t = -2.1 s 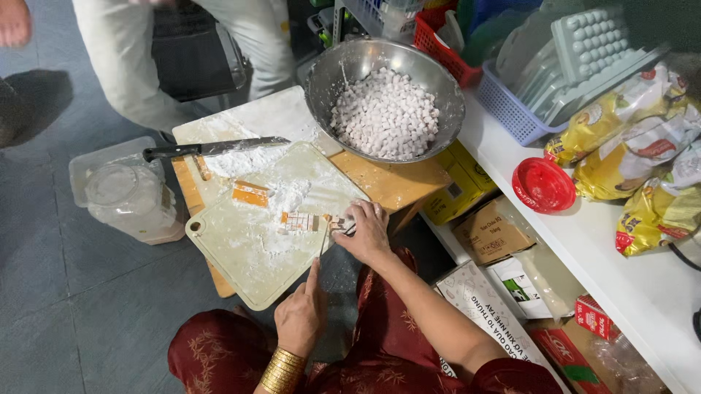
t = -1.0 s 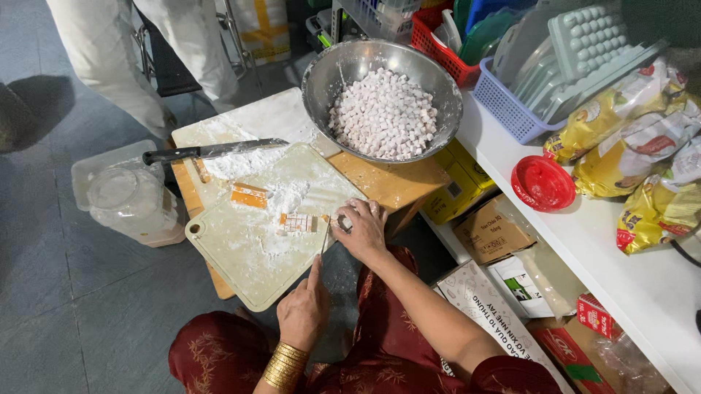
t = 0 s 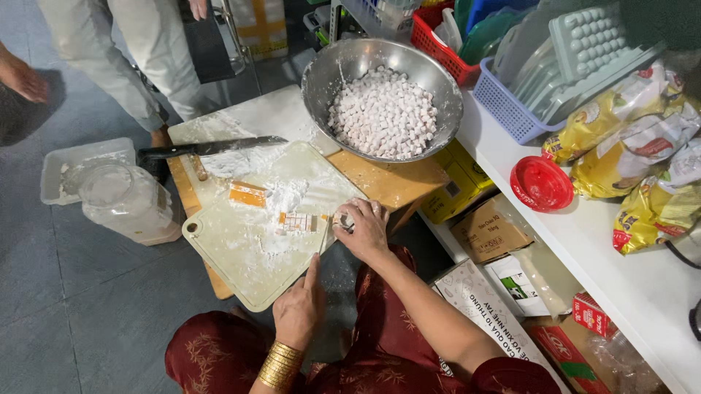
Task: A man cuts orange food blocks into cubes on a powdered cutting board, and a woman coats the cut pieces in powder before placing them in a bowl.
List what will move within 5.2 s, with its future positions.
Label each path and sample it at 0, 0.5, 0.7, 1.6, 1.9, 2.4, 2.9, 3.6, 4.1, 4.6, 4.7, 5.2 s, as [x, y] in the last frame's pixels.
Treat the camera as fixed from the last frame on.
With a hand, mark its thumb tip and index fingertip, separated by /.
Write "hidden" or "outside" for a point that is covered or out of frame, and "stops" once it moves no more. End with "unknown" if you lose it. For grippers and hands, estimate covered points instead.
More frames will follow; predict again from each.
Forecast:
small knife with orange handle: [319, 253] [322, 253] [327, 250] [327, 249] [328, 248] [331, 247] [330, 248] [331, 253] [328, 252] [300, 260] [275, 263] [224, 276]
left hand: [319, 287]/[315, 255] [321, 292]/[318, 257] [328, 281]/[326, 253] [327, 282]/[324, 251] [328, 278]/[327, 251] [330, 283]/[329, 251] [331, 282]/[329, 252] [329, 284]/[330, 256] [316, 289]/[326, 257] [302, 288]/[296, 263] [278, 294]/[268, 268] [229, 307]/[215, 282]
right hand: [336, 228]/[340, 212] [343, 230]/[348, 211] [341, 229]/[345, 211] [339, 226]/[344, 216] [341, 230]/[345, 211] [342, 230]/[343, 213] [338, 231]/[347, 209] [346, 228]/[348, 220] [345, 226]/[347, 223] [350, 209]/[351, 204] [340, 220]/[341, 212] [331, 226]/[334, 219]

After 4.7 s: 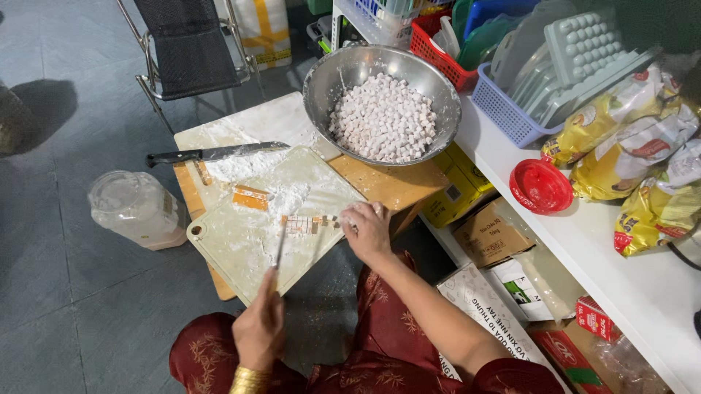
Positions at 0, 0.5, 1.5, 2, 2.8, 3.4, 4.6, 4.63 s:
small knife with orange handle: [276, 266] [227, 279] [221, 281] [222, 284] [223, 286] [260, 245] [247, 262] [248, 261]
bunch of small cut food cubes: [307, 224] [307, 224] [302, 224] [294, 225] [300, 221] [305, 223] [294, 226] [291, 227]
left hand: [280, 296]/[270, 271] [231, 309]/[218, 284] [226, 306]/[212, 287] [226, 310]/[214, 289] [227, 312]/[213, 292] [254, 264]/[255, 243] [244, 290]/[241, 265] [246, 289]/[242, 264]
right hand: [341, 223]/[341, 215] [332, 229]/[335, 222] [319, 226]/[321, 211] [292, 243]/[291, 211] [312, 201]/[302, 196] [306, 199]/[298, 192] [289, 231]/[285, 212] [285, 237]/[281, 216]

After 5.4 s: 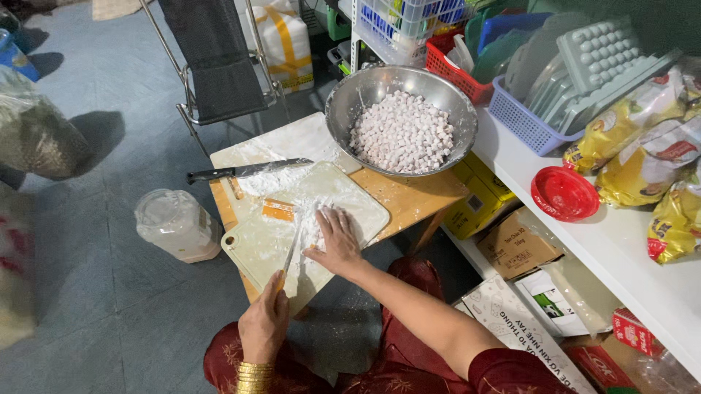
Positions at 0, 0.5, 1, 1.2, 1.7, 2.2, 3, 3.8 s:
small knife with orange handle: [285, 270] [301, 274] [338, 246] [322, 261] [333, 253] [312, 262] [315, 250] [311, 252]
bunch of small cut food cubes: [321, 230] [335, 228] [347, 224] [350, 225] [352, 228] [342, 216] [347, 221] [334, 219]
left hand: [283, 296]/[279, 273] [303, 297]/[295, 275] [336, 276]/[335, 248] [325, 292]/[319, 263] [333, 286]/[328, 254] [315, 284]/[307, 263] [318, 277]/[312, 252] [315, 276]/[306, 253]
right hand: [303, 252]/[318, 209] [335, 229]/[344, 208] [349, 230]/[356, 207] [346, 236]/[362, 203] [348, 248]/[361, 211] [348, 217]/[347, 194] [343, 220]/[350, 190] [328, 226]/[336, 207]

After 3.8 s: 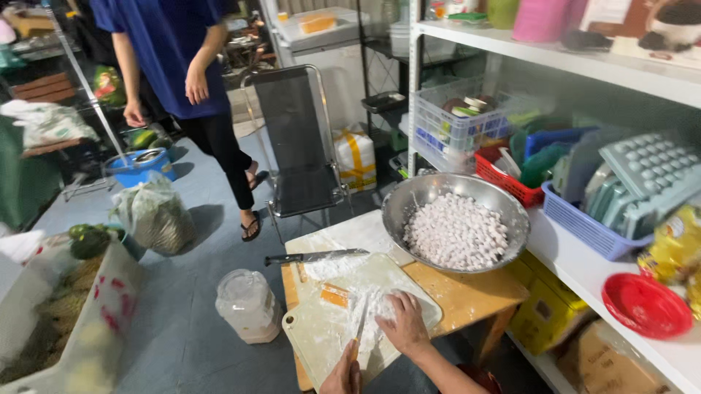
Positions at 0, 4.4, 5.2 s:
left hand: [359, 366]/[352, 340] [373, 348]/[368, 327] [360, 348]/[358, 328]
right hand: [376, 316]/[385, 297] [392, 315]/[404, 290] [393, 309]/[396, 294]

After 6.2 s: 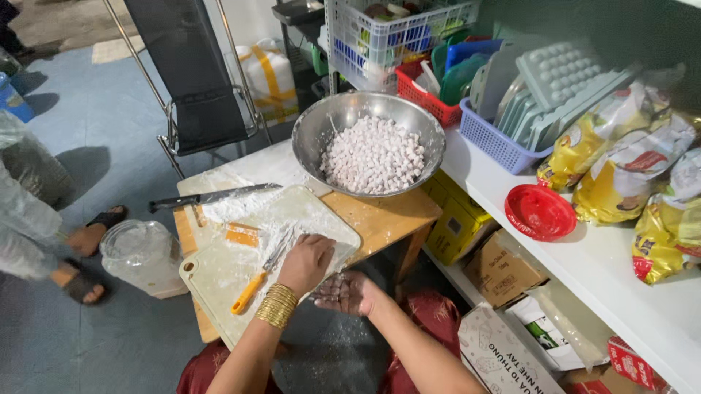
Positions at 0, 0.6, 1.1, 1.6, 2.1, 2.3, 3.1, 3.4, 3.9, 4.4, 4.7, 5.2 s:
bunch of small cut food cubes: [331, 274] [335, 277] [339, 280] [350, 275] [364, 287] [366, 215] hidden hidden hidden hidden hidden hidden
orange food block: [243, 230] [243, 230] [243, 230] [243, 230] [243, 230] [243, 230] [243, 230] [243, 230] [242, 217] [300, 228] [303, 235] [305, 233]
left hand: [331, 251]/[333, 244] [351, 280]/[354, 269] [327, 261]/[334, 248] [342, 256]/[349, 247] [226, 274]/[237, 255] [205, 296]/[182, 273] [185, 290]/[187, 277] [229, 294]/[230, 278] [236, 293]/[233, 275] [253, 296]/[247, 273] [256, 286]/[251, 273] [257, 289]/[252, 274]
right hand: [334, 272]/[319, 281] [338, 271]/[327, 275] [329, 256]/[324, 268] [344, 259]/[332, 264] [365, 272]/[344, 276] [361, 193]/[341, 197] [317, 140]/[335, 139] [245, 213]/[257, 208] [240, 214]/[249, 212] [302, 228]/[306, 228] [307, 239]/[310, 228] [304, 248]/[312, 229]

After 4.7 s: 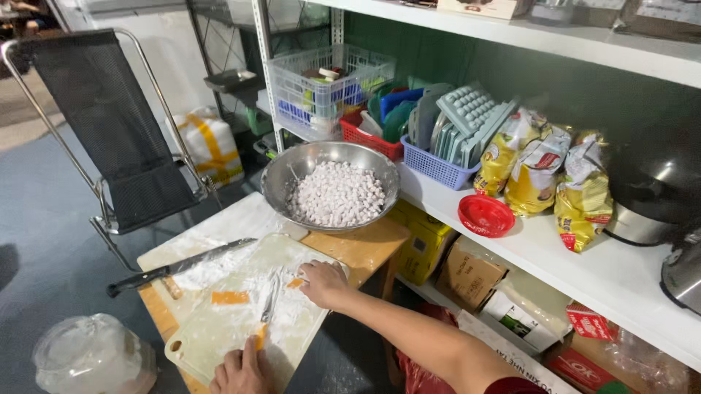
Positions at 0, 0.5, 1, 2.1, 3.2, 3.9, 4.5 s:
small knife with orange handle: [264, 324] [264, 324] [264, 324] [263, 323] [289, 321] [300, 320] [299, 318]
orange food block: [297, 282] [298, 281] [299, 276] [305, 293] [303, 297] stops
left hand: [258, 348]/[251, 335] [260, 351]/[252, 336] [263, 350]/[252, 333] [262, 350]/[254, 338] [292, 360]/[289, 326] [304, 362]/[298, 323] [302, 355]/[298, 320]
right hand: [302, 285]/[302, 275] [301, 295]/[303, 275] [300, 287]/[307, 283] [317, 292]/[296, 279] [309, 314]/[304, 285] stops

